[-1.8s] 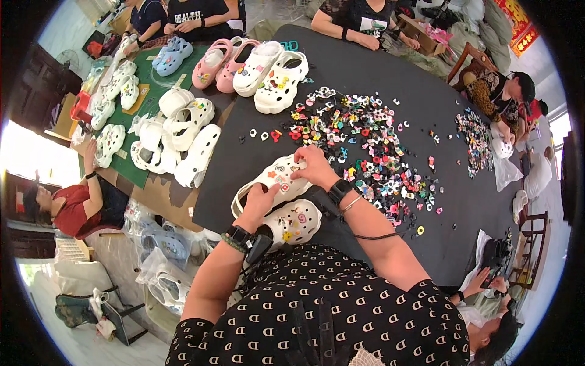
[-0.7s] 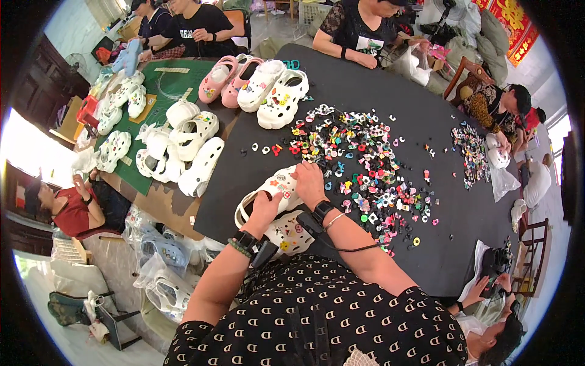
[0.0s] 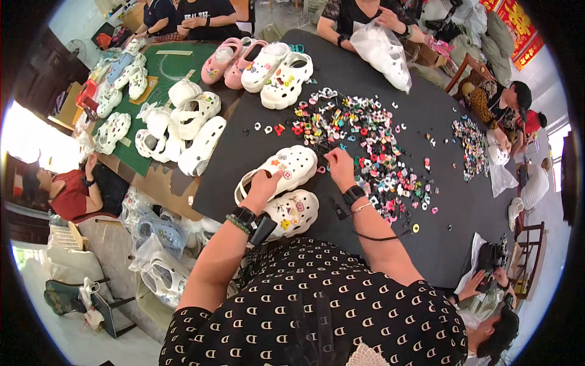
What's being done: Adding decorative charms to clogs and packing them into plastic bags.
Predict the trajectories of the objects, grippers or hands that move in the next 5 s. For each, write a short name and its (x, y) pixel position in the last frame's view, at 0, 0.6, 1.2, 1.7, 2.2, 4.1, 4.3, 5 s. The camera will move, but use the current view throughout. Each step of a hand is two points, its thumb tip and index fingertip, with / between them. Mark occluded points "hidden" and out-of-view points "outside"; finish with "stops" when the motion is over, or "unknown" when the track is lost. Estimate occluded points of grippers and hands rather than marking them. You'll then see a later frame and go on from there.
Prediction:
left hand: (282, 171)/(273, 179) (264, 220)/(261, 222) (286, 208)/(292, 205) (286, 208)/(292, 206) (288, 221)/(292, 208) (284, 228)/(282, 223) (276, 225)/(270, 224) (258, 207)/(254, 204)
right hand: (328, 157)/(331, 158) (302, 223)/(299, 198) (294, 208)/(298, 195) (294, 197)/(295, 195) (334, 181)/(335, 180) (342, 178)/(343, 178) (352, 189)/(356, 185) (330, 213)/(328, 205)

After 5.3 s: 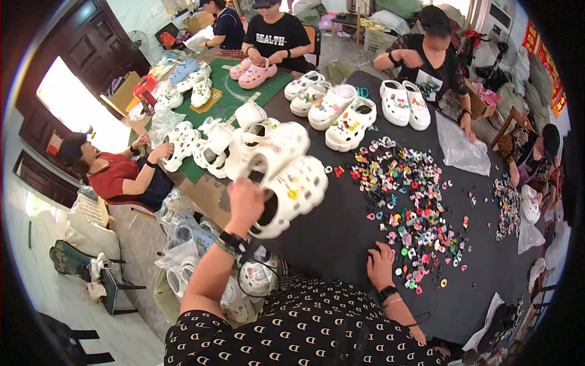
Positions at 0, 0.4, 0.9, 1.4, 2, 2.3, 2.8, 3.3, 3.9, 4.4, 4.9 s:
white clog with orange flower charm: (274, 149) (208, 125) (214, 98) (232, 114) (229, 119) stops
white clog with yellow flower charm: (291, 192) (235, 140) (234, 125) (251, 142) stops
bagged pair of blue clogs: (190, 234) (190, 234) (190, 234) (190, 234) (190, 234) (190, 234) (198, 232) (199, 241) (224, 235) (287, 218) (455, 259)
bagged pair of white clogs: (182, 273) hidden hidden hidden (184, 274) (187, 277) (184, 271) hidden hidden hidden (468, 330)
left hand: (261, 193)/(260, 190) (218, 155)/(211, 156) (211, 127)/(208, 130) (225, 144)/(223, 138) (191, 238)/(180, 233) (193, 261)/(168, 257) (202, 242)/(179, 232) (178, 235)/(177, 225) (195, 194)/(191, 185) (225, 212)/(211, 209) (439, 245)/(436, 243)
right hand: (372, 259)/(373, 252) (372, 260)/(373, 253) (367, 259)/(369, 252) (370, 260)/(371, 254) (377, 256)/(378, 249) (380, 254)/(381, 248) (384, 256)/(384, 249) (371, 260)/(373, 253) (367, 258)/(369, 251) (318, 261)/(337, 208) (404, 266)/(432, 233)

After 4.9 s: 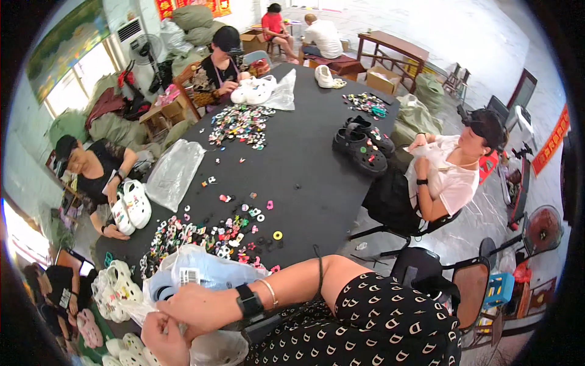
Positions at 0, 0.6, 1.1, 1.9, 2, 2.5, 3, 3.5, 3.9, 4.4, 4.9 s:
bagged pair of blue clogs: (208, 276) (264, 226) stops
bagged pair of white clogs: (218, 348) (196, 231) (283, 151) hidden hidden hidden hidden hidden hidden hidden (223, 231)
left hand: (170, 317)/(169, 319) (175, 290)/(158, 271) (162, 365)/(158, 363) outside outside outside outside outside outside unknown
right hand: (195, 340)/(169, 311) (247, 165)/(261, 178) (322, 162)/(318, 169) (197, 291)/(184, 286) (194, 320)/(181, 317) (204, 357)/(190, 349) (207, 362)/(190, 353) (206, 363)/(191, 353) (208, 362)/(190, 355) (205, 363)/(189, 357) outside

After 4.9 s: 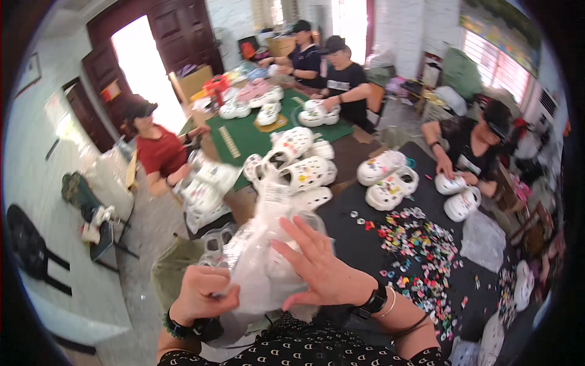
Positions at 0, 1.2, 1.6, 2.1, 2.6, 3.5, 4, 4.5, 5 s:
bagged pair of blue clogs: (239, 311) (501, 334) (487, 319) stops
bagged pair of white clogs: (279, 256) hidden (494, 357) (451, 349) (451, 334) stops
left hand: (238, 288)/(210, 291) (399, 274)/(406, 273) (372, 271)/(375, 270) (313, 272)/(314, 272) (230, 264)/(215, 249) (217, 265)/(217, 259) (208, 264)/(218, 264) (204, 265)/(191, 264) (189, 264)/(196, 267)
right hand: (287, 299)/(281, 239) (486, 353)/(487, 356) (489, 356)/(487, 364) (473, 348)/(488, 344) (476, 327)/(495, 320) (448, 315)/(452, 310) (437, 319)/(440, 316) (432, 309)/(438, 306) (433, 313)/(436, 310)

